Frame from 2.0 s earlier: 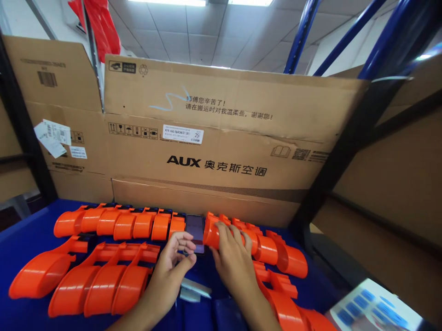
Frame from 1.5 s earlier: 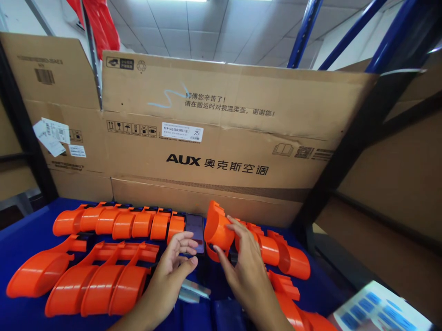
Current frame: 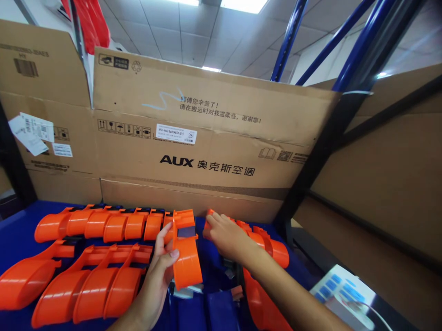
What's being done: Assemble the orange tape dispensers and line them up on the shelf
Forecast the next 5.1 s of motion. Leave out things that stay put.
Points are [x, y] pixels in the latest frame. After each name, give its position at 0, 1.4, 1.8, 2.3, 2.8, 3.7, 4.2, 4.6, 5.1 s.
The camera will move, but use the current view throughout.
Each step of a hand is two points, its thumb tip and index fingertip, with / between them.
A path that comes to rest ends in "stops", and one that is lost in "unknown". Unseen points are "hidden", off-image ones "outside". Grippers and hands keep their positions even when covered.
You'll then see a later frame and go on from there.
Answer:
orange tape dispenser body: [186, 254] [189, 261] [172, 250] [174, 248] [174, 249] [182, 265] [185, 271] [176, 278] [183, 280]
orange tape dispenser body: [209, 226] [221, 228] [225, 232] stops
serrated metal blade: hidden hidden hidden hidden [191, 267] [211, 225] [214, 225] [210, 230] [201, 225]
left hand: [175, 245]/[169, 222] [180, 250]/[176, 224] [161, 238]/[166, 219] [162, 238]/[166, 219] [164, 239]/[166, 219] [174, 253]/[173, 227] [178, 258]/[177, 229] [179, 244]/[176, 228] [181, 246]/[176, 230]
right hand: [212, 234]/[208, 237] [228, 246]/[222, 251] [208, 261]/[206, 261] [194, 279]/[195, 281] [195, 266]/[194, 272] [212, 227]/[208, 227] [214, 227]/[211, 229] [211, 233]/[209, 236] [209, 231]/[206, 224]

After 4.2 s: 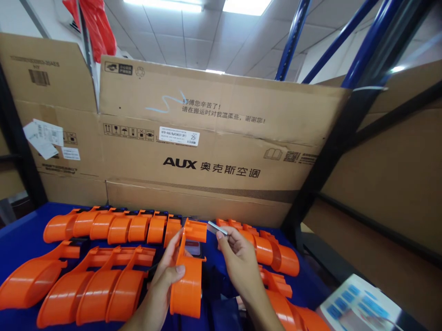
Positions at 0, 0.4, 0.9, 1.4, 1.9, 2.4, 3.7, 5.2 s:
orange tape dispenser body: [187, 275] [179, 282] [186, 285] [191, 293] [174, 279] [179, 285] [175, 290] [187, 303]
serrated metal blade: [218, 228] [213, 233] [204, 228] [195, 231] [185, 219] [191, 223] [184, 224] [199, 245]
black plastic roller: hidden hidden hidden hidden hidden [207, 253] [183, 230] [198, 254]
left hand: [180, 261]/[180, 232] [181, 247]/[179, 231] [184, 249]/[179, 232] [190, 252]/[184, 234] [173, 242]/[171, 230] [184, 240]/[177, 220] [180, 249]/[174, 230] [197, 258]/[190, 241]
right hand: [217, 230]/[215, 233] [214, 236]/[213, 240] [212, 234]/[209, 227] [206, 244]/[200, 229] [205, 270]/[209, 270] [212, 254]/[214, 255] [202, 264]/[195, 259] unknown

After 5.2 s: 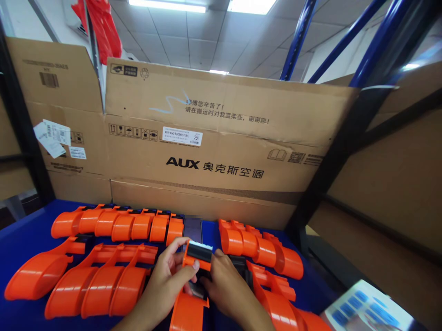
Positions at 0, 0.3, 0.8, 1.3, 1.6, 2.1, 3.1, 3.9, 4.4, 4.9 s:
orange tape dispenser body: [188, 301] [189, 295] [188, 295] [187, 293] [187, 293] [186, 296] [194, 304] [186, 310] [195, 308] [202, 300]
serrated metal blade: [201, 245] [195, 238] [194, 236] [191, 234] [190, 235] [192, 235] hidden hidden hidden hidden
black plastic roller: [200, 253] [195, 246] [193, 244] [190, 241] [190, 241] [192, 242] hidden hidden hidden hidden
small blue side cap: hidden [218, 240] [213, 241] [210, 244] [206, 250] [203, 254] [204, 258] [190, 257] stops
blue plastic guard plate: hidden hidden hidden hidden hidden hidden hidden hidden [235, 267] [209, 247]
left hand: [199, 257]/[192, 240] [195, 252]/[187, 235] [192, 249]/[185, 234] [190, 247]/[184, 233] [189, 246]/[183, 232] [191, 247]/[184, 231] [204, 269]/[206, 243] [190, 253]/[196, 240] [193, 259]/[200, 245] [189, 258]/[196, 242]

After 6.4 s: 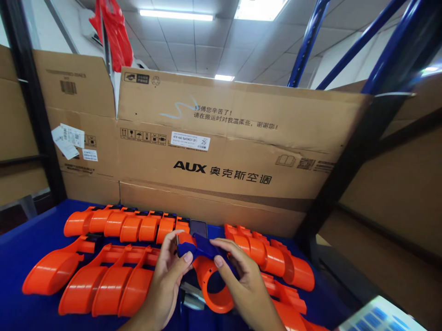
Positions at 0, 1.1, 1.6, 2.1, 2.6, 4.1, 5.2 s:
orange tape dispenser body: [209, 276] [200, 247] [214, 283] [197, 262] [199, 258] [220, 244] [220, 244]
orange tape dispenser body: [238, 241] [238, 241] [238, 241] [238, 241] [238, 241] [239, 245] [192, 262]
serrated metal blade: hidden hidden [199, 220] [180, 216] hidden hidden hidden
black plastic roller: hidden hidden [200, 229] [182, 220] hidden [217, 227] [217, 227]
blue plastic guard plate: [207, 247] [205, 262] [214, 247] hidden hidden hidden hidden
left hand: [189, 250]/[180, 229] [191, 249]/[180, 231] [190, 254]/[194, 236] [180, 234]/[180, 232] [183, 236]/[184, 231] [193, 247]/[196, 243] [179, 237]/[187, 235]
right hand: [216, 253]/[211, 240] [206, 279]/[208, 242] [228, 249]/[213, 246] [215, 281]/[210, 237] [209, 277]/[207, 239] [241, 258]/[229, 234] [197, 278]/[191, 240]

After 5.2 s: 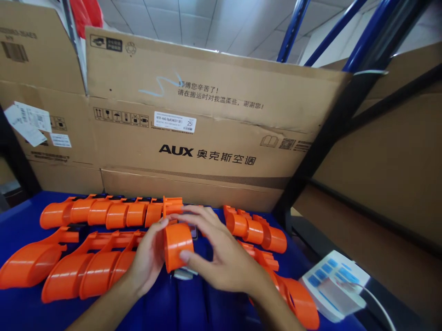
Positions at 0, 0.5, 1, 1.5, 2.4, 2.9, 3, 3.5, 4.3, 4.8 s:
orange tape dispenser body: [178, 239] [160, 253] [162, 251] [168, 254] [178, 260] [185, 266] [187, 268] [171, 260] [155, 248] [159, 253]
serrated metal blade: hidden hidden hidden [207, 209] [203, 211] [200, 213] [194, 215] [180, 208] [170, 201] [174, 203]
left hand: [166, 219]/[175, 216] [162, 216]/[168, 228] [165, 216]/[172, 226] unknown
right hand: [184, 253]/[177, 220] [184, 263]/[183, 260] [192, 252]/[189, 254] [214, 210]/[213, 213] [209, 213]/[208, 216] [206, 215]/[202, 214] [204, 222]/[198, 214] [211, 240]/[204, 236] [200, 252]/[194, 253] [175, 272]/[174, 269]

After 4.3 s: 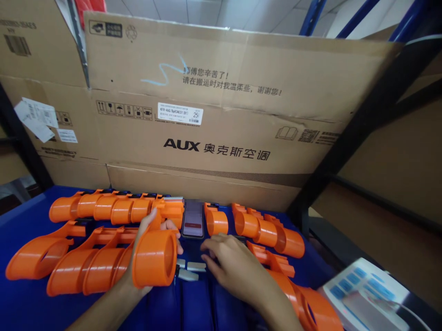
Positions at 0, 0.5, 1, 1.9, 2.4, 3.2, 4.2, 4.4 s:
orange tape dispenser body: [156, 250] [161, 255] [179, 269] [184, 281] [183, 285] [188, 280] [188, 277] [187, 276]
serrated metal blade: [173, 199] [178, 201] [188, 210] [192, 217] stops
black plastic roller: hidden hidden [211, 219] [191, 223] stops
small blue side cap: hidden hidden hidden hidden hidden [211, 225] [205, 232] [204, 234]
left hand: [161, 209]/[172, 232] [164, 211]/[176, 236] [178, 219]/[184, 222] [189, 233]/[188, 231] [190, 233]/[187, 232] [193, 233]/[192, 229] [193, 226]/[193, 222] [193, 219]/[191, 213]
right hand: [206, 253]/[200, 254] [180, 273]/[179, 270] [218, 224]/[218, 225] [218, 231]/[215, 234] [218, 269]/[214, 265] [214, 224]/[220, 227] [206, 232]/[210, 238] [205, 236]/[208, 245]

